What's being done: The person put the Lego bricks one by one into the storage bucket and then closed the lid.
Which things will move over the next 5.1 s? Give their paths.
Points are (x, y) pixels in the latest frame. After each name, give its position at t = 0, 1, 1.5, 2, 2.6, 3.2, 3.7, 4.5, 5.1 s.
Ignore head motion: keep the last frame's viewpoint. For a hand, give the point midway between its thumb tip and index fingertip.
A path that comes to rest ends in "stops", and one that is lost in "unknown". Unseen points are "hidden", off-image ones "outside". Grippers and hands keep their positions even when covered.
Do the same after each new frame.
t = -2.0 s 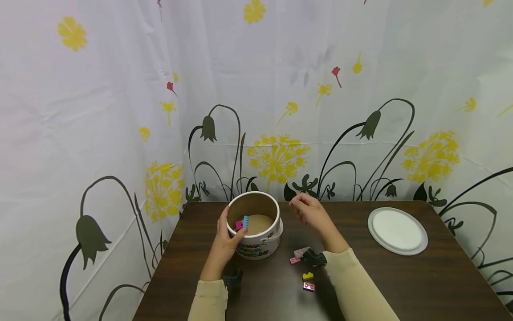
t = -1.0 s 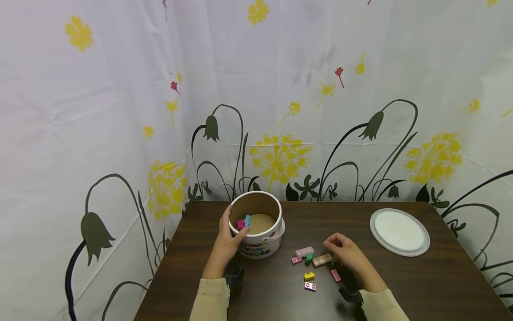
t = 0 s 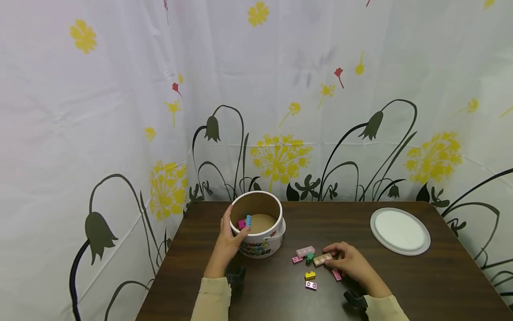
long tan Lego brick: (323, 259) (331, 246) (331, 248) (317, 230) (265, 183) (255, 193) hidden hidden (253, 231)
right hand: (313, 255) (322, 244) (321, 240) (307, 222) (256, 180) (244, 186) (245, 184) (242, 190) (242, 196)

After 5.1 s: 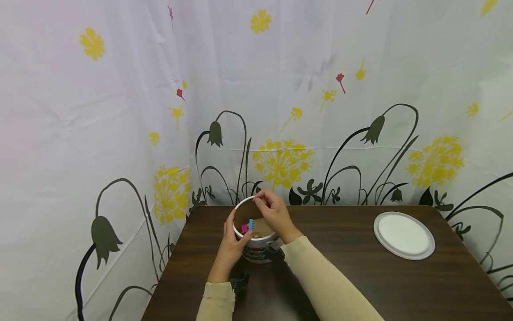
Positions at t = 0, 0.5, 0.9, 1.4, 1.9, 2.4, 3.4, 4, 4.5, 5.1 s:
small pink Lego brick: (341, 279) (341, 279) (341, 279) (341, 279) (337, 282) (338, 274) (336, 255) (285, 205) (255, 196) (256, 199)
right hand: (245, 200) (245, 225) (279, 232) (319, 259) (320, 278) (323, 271) (323, 248) (278, 200) (249, 191) (248, 192)

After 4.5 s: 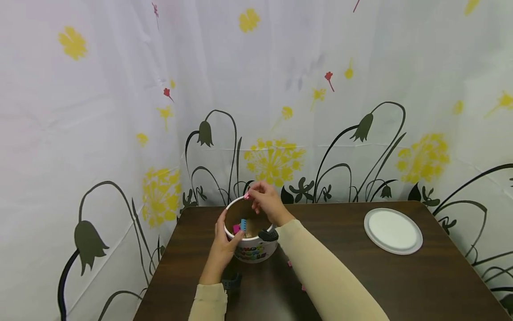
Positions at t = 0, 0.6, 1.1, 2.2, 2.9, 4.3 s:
small pink Lego brick: (246, 196) (247, 198) (251, 209) (251, 226) stops
right hand: (240, 191) (239, 192) (240, 194) (247, 192) (279, 209) (293, 258)

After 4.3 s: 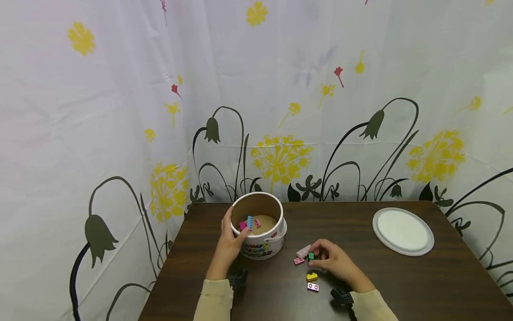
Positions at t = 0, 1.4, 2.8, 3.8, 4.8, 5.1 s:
green Lego brick: (311, 257) (313, 244) (250, 195) (264, 230) stops
right hand: (299, 256) (301, 243) (243, 192) (247, 187) (247, 196) (263, 197)

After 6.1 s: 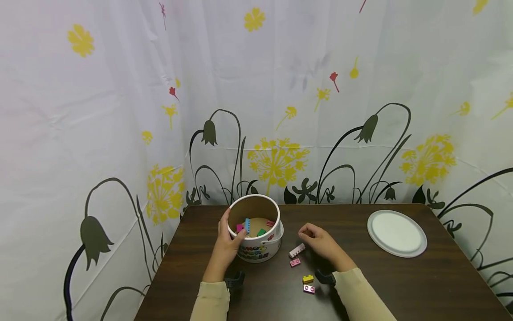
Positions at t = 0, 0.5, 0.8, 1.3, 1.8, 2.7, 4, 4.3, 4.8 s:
long pale pink Lego brick: (297, 251) (297, 251) (297, 251) (299, 252) (302, 247) (314, 231) (256, 204) hidden hidden
right hand: (289, 234) (294, 242) (292, 245) (293, 248) (296, 245) (306, 222) (251, 193) (251, 193) (247, 199)

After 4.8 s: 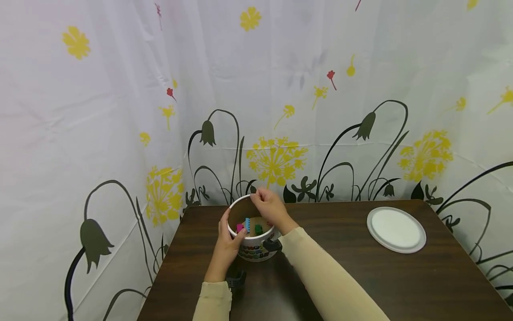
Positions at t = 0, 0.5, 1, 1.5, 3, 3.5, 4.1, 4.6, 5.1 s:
yellow Lego brick: (308, 277) (308, 277) (308, 277) (308, 277) (309, 275) (311, 263) (316, 259) (313, 252) (287, 209)
right hand: (247, 198) (251, 208) (261, 210) (292, 222) (296, 272) (297, 261) (302, 255) (299, 249) (276, 207)

